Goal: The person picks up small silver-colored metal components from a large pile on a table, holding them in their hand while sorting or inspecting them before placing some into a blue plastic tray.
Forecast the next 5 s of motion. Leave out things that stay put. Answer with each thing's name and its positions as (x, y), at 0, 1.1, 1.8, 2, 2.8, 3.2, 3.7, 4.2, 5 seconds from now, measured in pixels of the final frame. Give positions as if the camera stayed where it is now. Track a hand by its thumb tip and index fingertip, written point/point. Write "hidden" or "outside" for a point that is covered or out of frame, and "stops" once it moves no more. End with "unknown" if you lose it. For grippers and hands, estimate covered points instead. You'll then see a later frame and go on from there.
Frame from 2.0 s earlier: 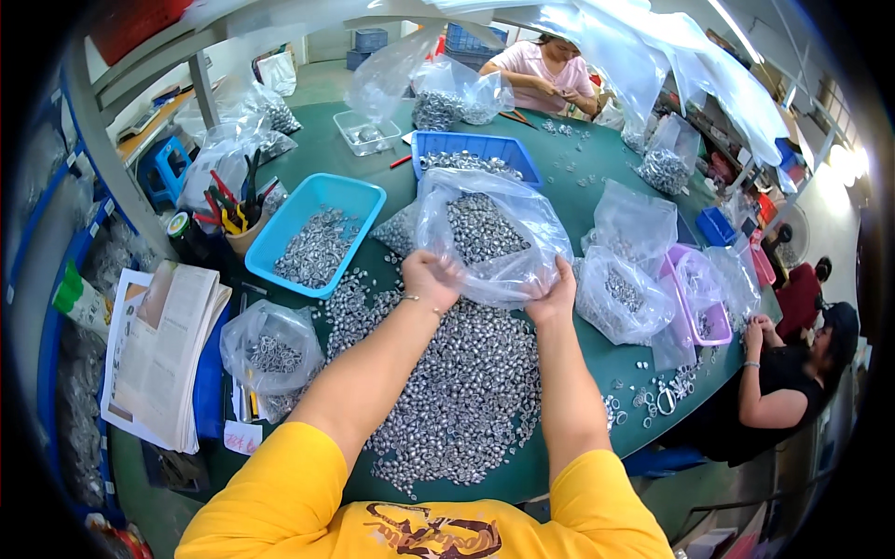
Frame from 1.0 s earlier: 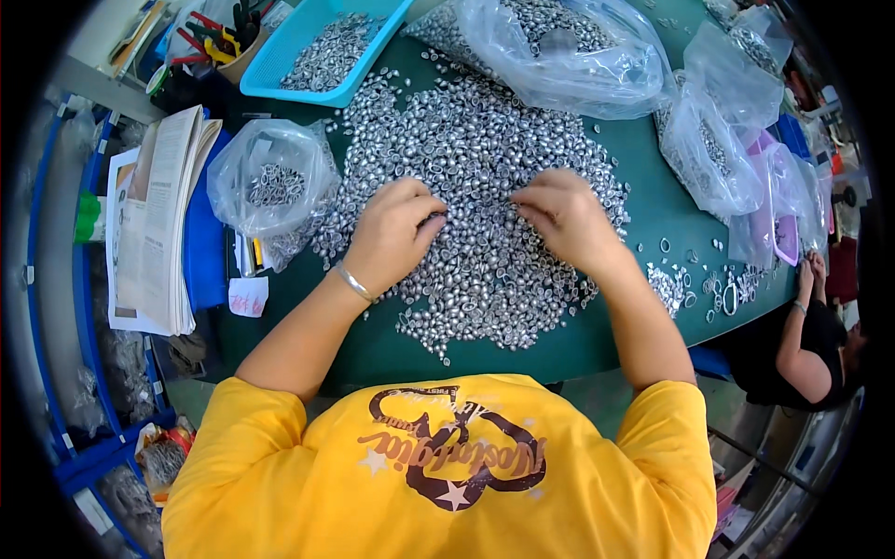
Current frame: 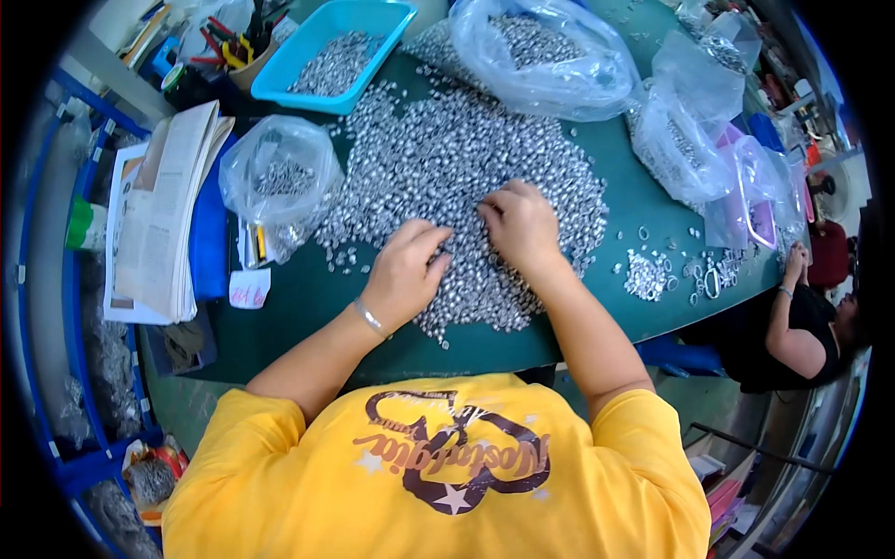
empty clear plastic bag: (695, 80) (682, 73) (680, 90) stops
handful of small silver metal caps: hidden hidden hidden hidden hidden (434, 262) (479, 285) (479, 308) (425, 316)
left hand: (442, 255)/(447, 235) (426, 258)/(428, 242) (428, 255)/(431, 241) (423, 257)/(427, 241) (433, 263)/(434, 253) (433, 258)/(434, 252) (471, 289)/(469, 279) (463, 306)/(466, 294) (415, 318)/(424, 303)
right hand: (488, 209)/(491, 207) (716, 95)/(713, 87) (682, 82)/(679, 71) (621, 166)/(641, 156) (483, 238)/(483, 233) (499, 264)/(492, 255) (487, 291)/(499, 259) (495, 311)/(513, 277) (500, 297)/(496, 290)

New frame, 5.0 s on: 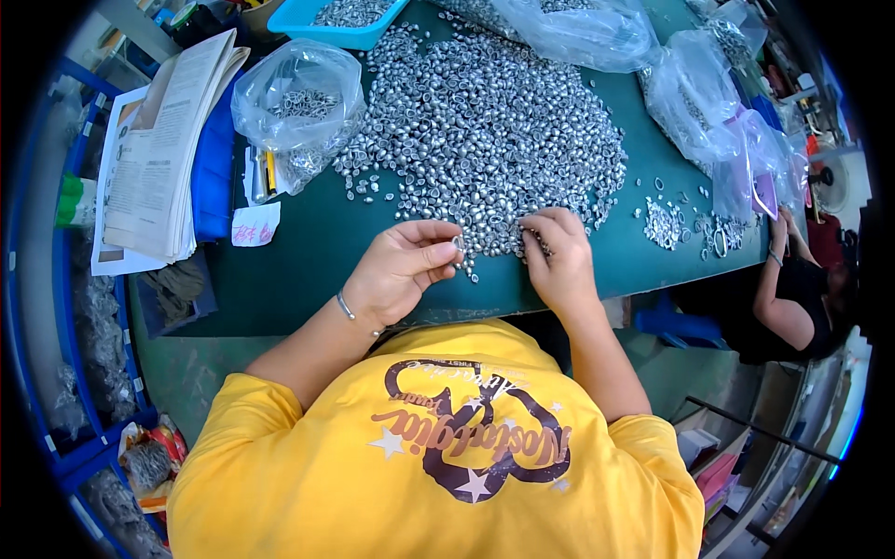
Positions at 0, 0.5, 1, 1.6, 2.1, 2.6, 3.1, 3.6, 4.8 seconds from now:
handful of small silver metal caps: (459, 245) (468, 242) (476, 244) (494, 245) (472, 245) (478, 245) (483, 246) (478, 241) (457, 212)
left hand: (448, 247)/(457, 231) (456, 233)/(462, 227) (464, 239)/(469, 230) (482, 249)/(486, 240) (466, 238)/(471, 234) (470, 240)/(477, 237) (477, 242)/(484, 240) (472, 236)/(478, 233) (446, 205)/(461, 206)
right hand: (531, 233)/(528, 224) (518, 225)/(514, 215) (518, 236)/(517, 221) (504, 249)/(510, 239) (518, 218)/(518, 209) (520, 227)/(535, 206) (520, 228)/(518, 216) (528, 203)/(525, 188) (518, 203)/(514, 184)

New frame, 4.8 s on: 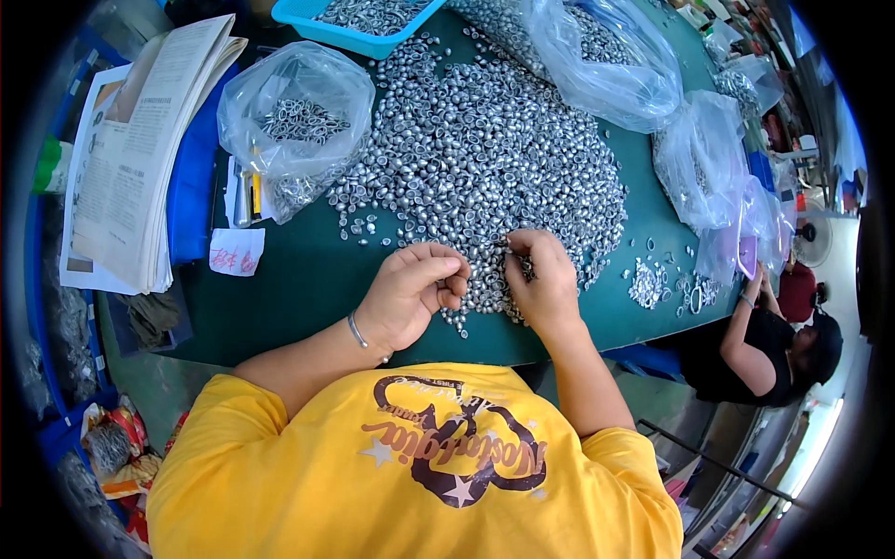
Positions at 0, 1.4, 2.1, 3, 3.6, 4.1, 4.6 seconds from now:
left hand: (447, 259)/(462, 262) (458, 271)/(469, 266) (438, 250)/(448, 252) (453, 257)/(468, 249) (462, 275)/(470, 271) (449, 258)/(463, 248) (448, 255)/(461, 245)
right hand: (516, 258)/(516, 241) (516, 270)/(529, 258) (491, 246)/(491, 240) (495, 259)/(493, 245) (484, 285)/(482, 270) (492, 259)/(492, 250) (498, 261)/(492, 250)

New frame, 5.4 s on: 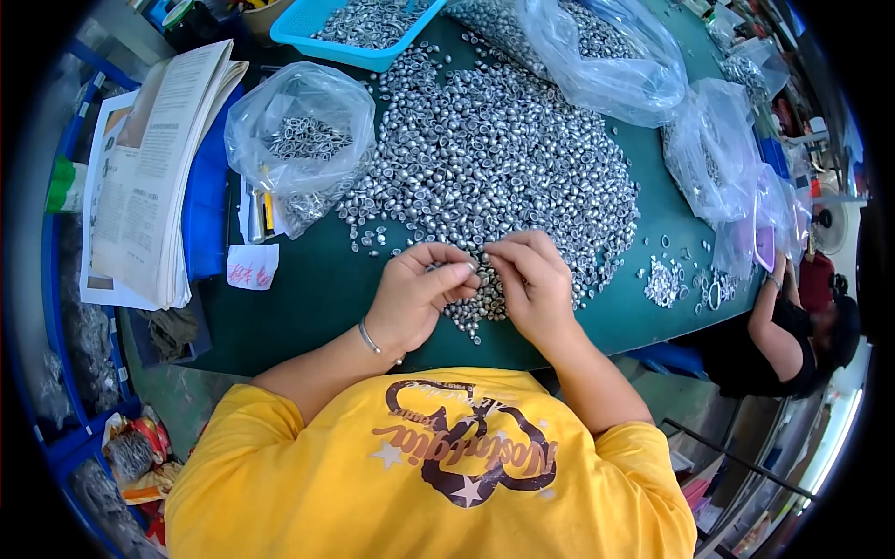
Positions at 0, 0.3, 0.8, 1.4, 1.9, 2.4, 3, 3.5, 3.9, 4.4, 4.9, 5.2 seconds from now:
handful of small silver metal caps: (470, 268) (436, 247) (439, 244) (440, 243) (469, 264) (476, 269) (449, 248) (456, 252) (471, 263) (457, 259) (456, 260) (472, 256)
left hand: (461, 268)/(467, 260) (427, 238)/(439, 236) (430, 240)/(435, 232) (431, 241)/(441, 230) (455, 260)/(462, 254) (461, 267)/(470, 257) (441, 247)/(451, 238) (444, 248)/(456, 248) (454, 261)/(462, 254) (450, 254)/(458, 249) (453, 255)/(460, 248) (458, 259)/(467, 254)
right hand: (498, 261)/(494, 253) (493, 241)/(488, 234) (489, 249)/(492, 241) (487, 249)/(480, 238) (484, 266)/(475, 256) (481, 276)/(499, 252) (503, 228)/(505, 218) (502, 234)/(492, 229) (484, 267)/(490, 241) (497, 251)/(495, 240) (488, 244)/(494, 227) (488, 261)/(507, 225)

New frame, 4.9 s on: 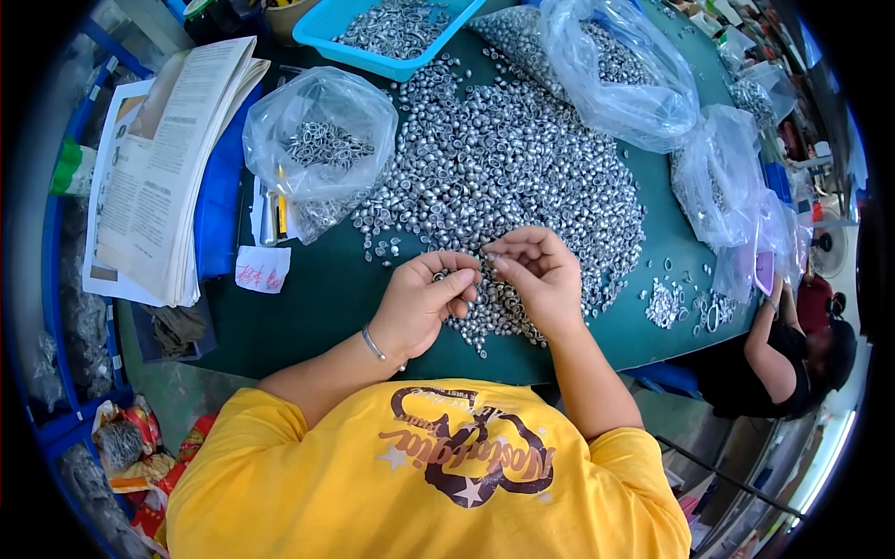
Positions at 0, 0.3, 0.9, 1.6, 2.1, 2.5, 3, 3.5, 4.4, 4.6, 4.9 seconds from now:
handful of small silver metal caps: (468, 275) (485, 272) (474, 275) (479, 273) (475, 266) (460, 274) (474, 271) (459, 265) (471, 276) (449, 256) (448, 262)
left hand: (466, 270)/(473, 264) (471, 274)/(479, 270) (462, 267)/(469, 264) (468, 271)/(477, 269) (464, 270)/(470, 256) (454, 264)/(462, 255) (469, 270)/(477, 268) (451, 253)/(462, 249) (467, 273)/(475, 271) (446, 249)/(455, 240) (440, 247)/(451, 252)
right hand: (500, 261)/(507, 245) (500, 277)/(521, 244) (499, 226)/(500, 215) (491, 276)/(502, 263) (491, 232)/(486, 221) (498, 258)/(493, 248) (495, 267)/(496, 255) (479, 245)/(477, 235) (488, 268)/(483, 261) (480, 246)/(473, 236) (475, 244)/(471, 232)

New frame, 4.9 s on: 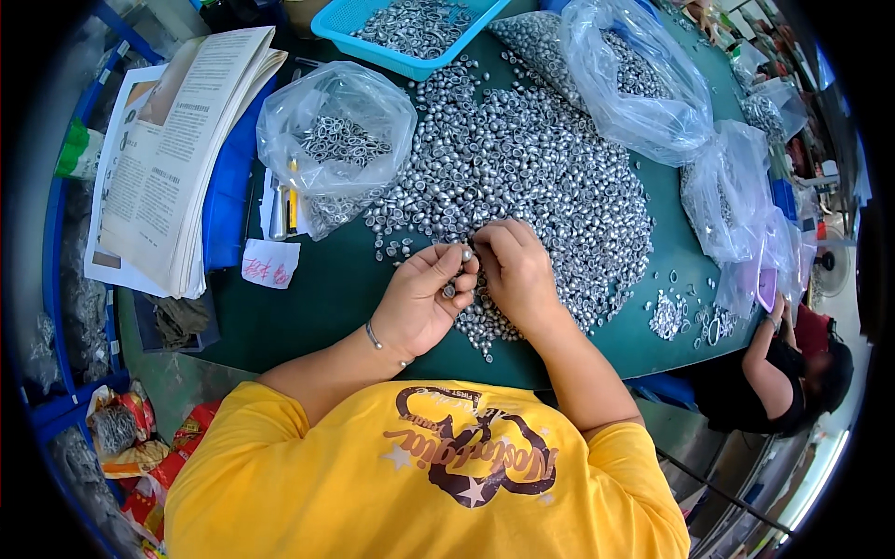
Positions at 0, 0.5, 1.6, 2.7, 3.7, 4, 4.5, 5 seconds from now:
handful of small silver metal caps: (459, 266) (436, 254) (474, 274) (457, 285) hidden hidden hidden hidden
left hand: (452, 250)/(463, 256) (424, 232)/(436, 234) (474, 269)/(479, 265) (442, 235)/(466, 237) (482, 346)/(514, 300) (510, 244)/(533, 207) (515, 343)/(522, 328) (514, 389)/(548, 372)
right hand: (486, 248)/(482, 237) (482, 250)/(484, 243) (495, 276)/(505, 258) (518, 273)/(494, 267) (578, 280)/(577, 270) (560, 303)/(563, 292) (563, 295)/(567, 288) (595, 316)/(589, 302)

